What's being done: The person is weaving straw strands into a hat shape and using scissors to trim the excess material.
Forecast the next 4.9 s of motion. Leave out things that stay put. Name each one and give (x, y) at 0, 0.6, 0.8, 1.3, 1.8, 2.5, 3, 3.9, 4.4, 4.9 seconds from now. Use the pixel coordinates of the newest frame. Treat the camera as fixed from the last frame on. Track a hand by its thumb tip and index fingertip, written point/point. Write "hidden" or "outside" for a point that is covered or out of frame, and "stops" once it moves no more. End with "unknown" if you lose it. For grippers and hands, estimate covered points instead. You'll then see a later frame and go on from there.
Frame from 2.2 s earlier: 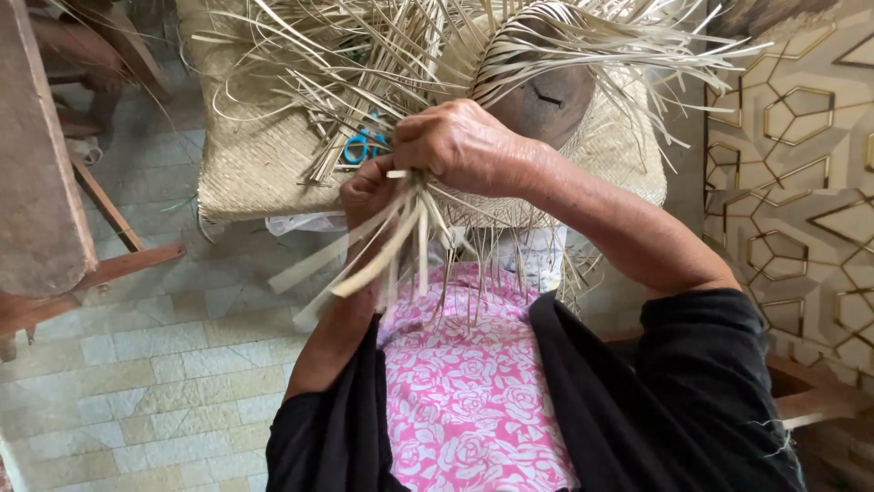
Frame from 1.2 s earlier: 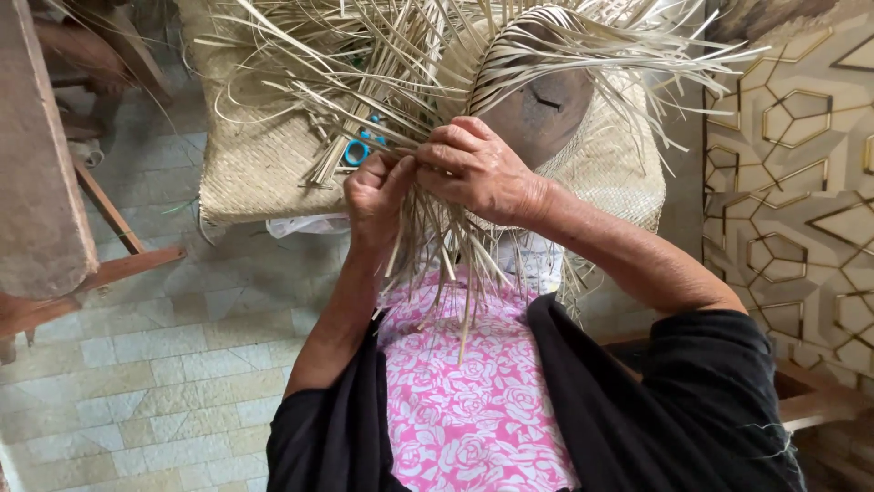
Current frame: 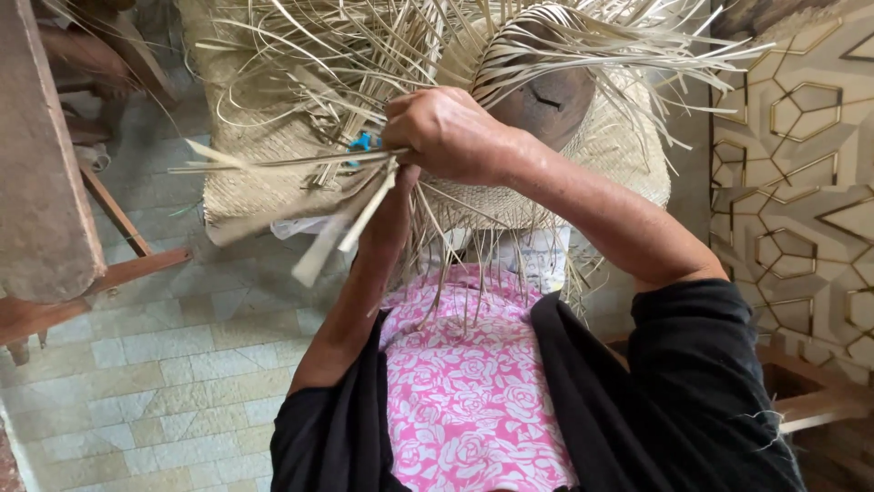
left hand: (409, 164)/(404, 185) (416, 166)/(410, 168) (412, 152)/(417, 163) (420, 174)/(400, 195) (413, 166)/(415, 159) (421, 157)/(414, 162) (429, 139)/(421, 146) (430, 148)/(428, 159) (432, 139)/(421, 149) (433, 146)/(407, 143)
right hand: (385, 161)/(399, 156) (411, 181)/(401, 163) (419, 189)/(419, 180) (399, 163)/(407, 161) (402, 169)/(411, 166) (401, 149)/(408, 147) (439, 172)/(451, 177) (395, 145)/(409, 130) (442, 170)/(443, 168) (440, 153)/(434, 142)

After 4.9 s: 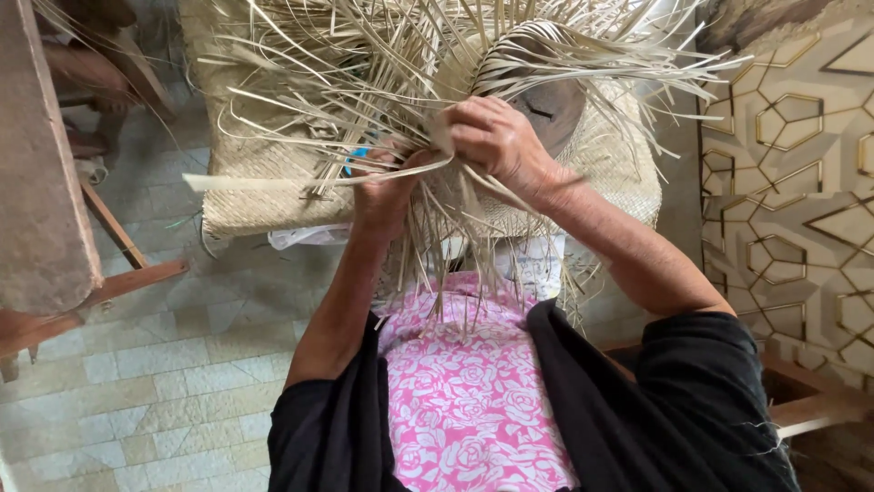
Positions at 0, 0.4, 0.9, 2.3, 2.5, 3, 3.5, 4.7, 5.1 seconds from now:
left hand: (430, 152)/(405, 150) (433, 158)/(423, 155) (432, 155)/(428, 158) (420, 155)/(427, 141) (426, 147)/(435, 127) (441, 141)/(431, 141) (431, 143)/(423, 140) (446, 139)/(432, 137) (441, 137)/(437, 137)
right hand: (437, 158)/(431, 147) (423, 167)/(426, 157) (406, 129)/(437, 137) (434, 170)/(445, 169) (436, 157)/(443, 156) (401, 121)/(425, 123) (451, 161)/(468, 162) (435, 134)/(442, 137) (427, 124)/(451, 130)

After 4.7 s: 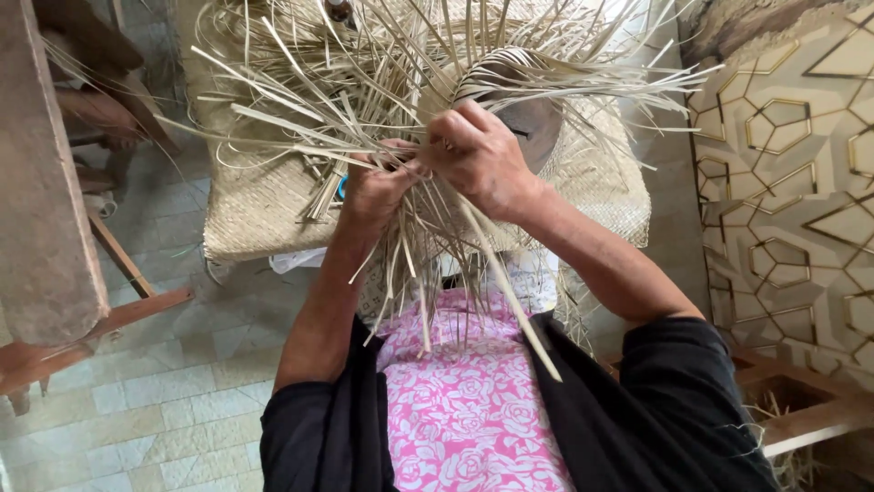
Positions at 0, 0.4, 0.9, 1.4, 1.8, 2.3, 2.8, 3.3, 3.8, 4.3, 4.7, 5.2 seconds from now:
left hand: (430, 160)/(417, 159) (424, 158)/(422, 159) (429, 155)/(429, 147) (431, 146)/(434, 146) (435, 141)/(438, 138) (439, 145)/(433, 138) (435, 143)/(424, 130) (432, 137)/(440, 141) (454, 143)/(441, 133) (457, 145)/(445, 136) (451, 150)/(441, 138) (449, 135)/(450, 109)
right hand: (417, 156)/(425, 159) (411, 147)/(434, 151) (447, 153)/(449, 164) (415, 137)/(442, 149) (431, 155)/(442, 158) (400, 122)/(416, 118) (441, 123)/(453, 139) (414, 126)/(429, 133) (466, 209)/(469, 216) (462, 139)/(472, 138) (464, 149)/(470, 144) (433, 80)/(429, 88)

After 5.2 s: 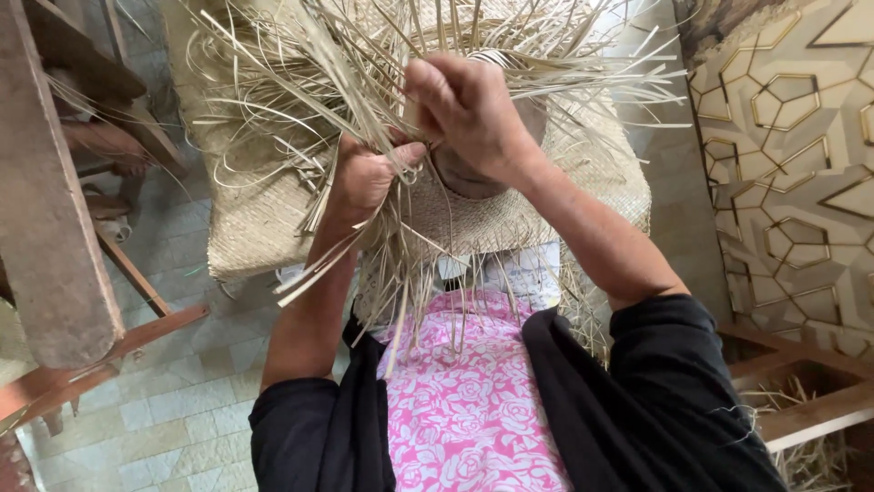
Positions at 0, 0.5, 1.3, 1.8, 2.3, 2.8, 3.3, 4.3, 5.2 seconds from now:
left hand: (431, 140)/(430, 114) (434, 148)/(417, 125) (428, 147)/(421, 140) (408, 134)/(391, 140) (409, 158)/(400, 155) (382, 194)/(375, 183) (389, 213)/(383, 206) (356, 207)/(356, 202) (369, 205)/(367, 208)
right hand: (408, 88)/(405, 95) (396, 254)/(402, 243) (419, 172)/(418, 135) (364, 235)/(383, 237) (350, 244)/(357, 238) (395, 280)/(412, 279) (401, 247)/(402, 248) (407, 157)/(406, 164) (412, 156)/(419, 170)

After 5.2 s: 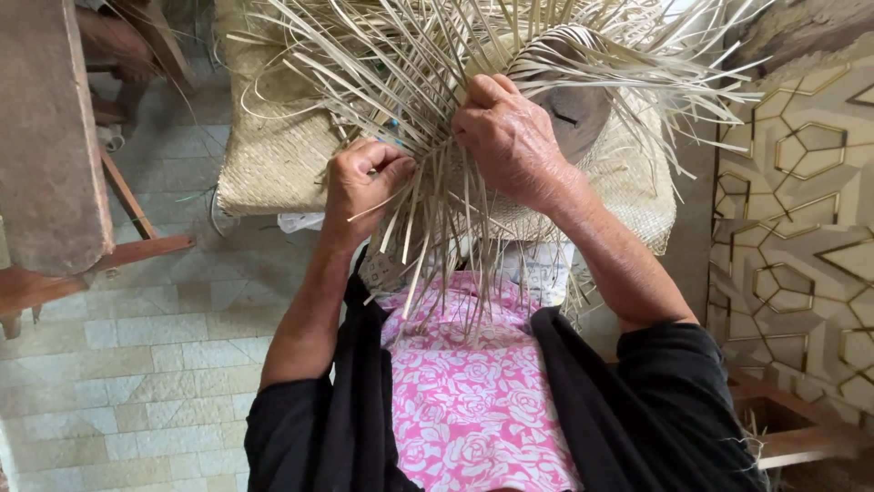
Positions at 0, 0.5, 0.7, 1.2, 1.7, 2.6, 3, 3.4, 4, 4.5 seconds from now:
left hand: (417, 167)/(409, 171) (429, 174)/(420, 174) (423, 172)/(423, 174) (424, 170)/(426, 171) (421, 173)/(422, 165) (415, 169)/(407, 178) (417, 169)/(416, 181) (426, 174)/(419, 157) (427, 159)/(420, 168) (433, 163)/(425, 152)
right hand: (468, 126)/(474, 142) (510, 172)/(505, 177) (499, 161)/(488, 164) (436, 175)/(446, 183) (550, 66)/(511, 103) (392, 147)/(405, 154) (388, 142)/(405, 146) (412, 181)/(424, 177) (412, 156)/(421, 156) (405, 161)/(422, 152)

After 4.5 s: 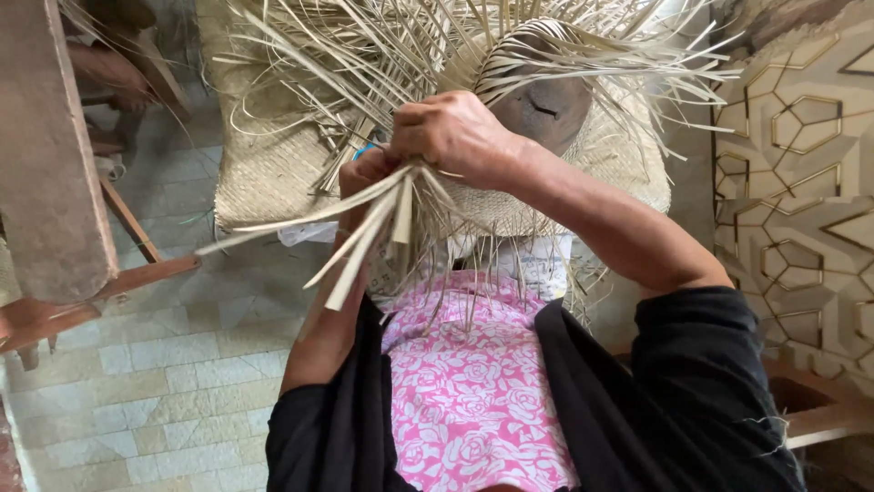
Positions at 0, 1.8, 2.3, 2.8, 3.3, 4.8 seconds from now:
partly woven straw hat: (498, 128) (500, 128) (499, 125) (501, 129) (506, 108) (503, 129)
left hand: (420, 167)/(412, 157) (428, 151)/(424, 156) (407, 148)/(421, 150) (432, 146)/(429, 156) (432, 102)/(434, 103) (440, 141)/(437, 136)
right hand: (391, 167)/(408, 157) (396, 121)/(417, 129) (426, 156)/(424, 159) (407, 119)/(440, 126) (445, 126)/(447, 123) (438, 154)/(444, 156)

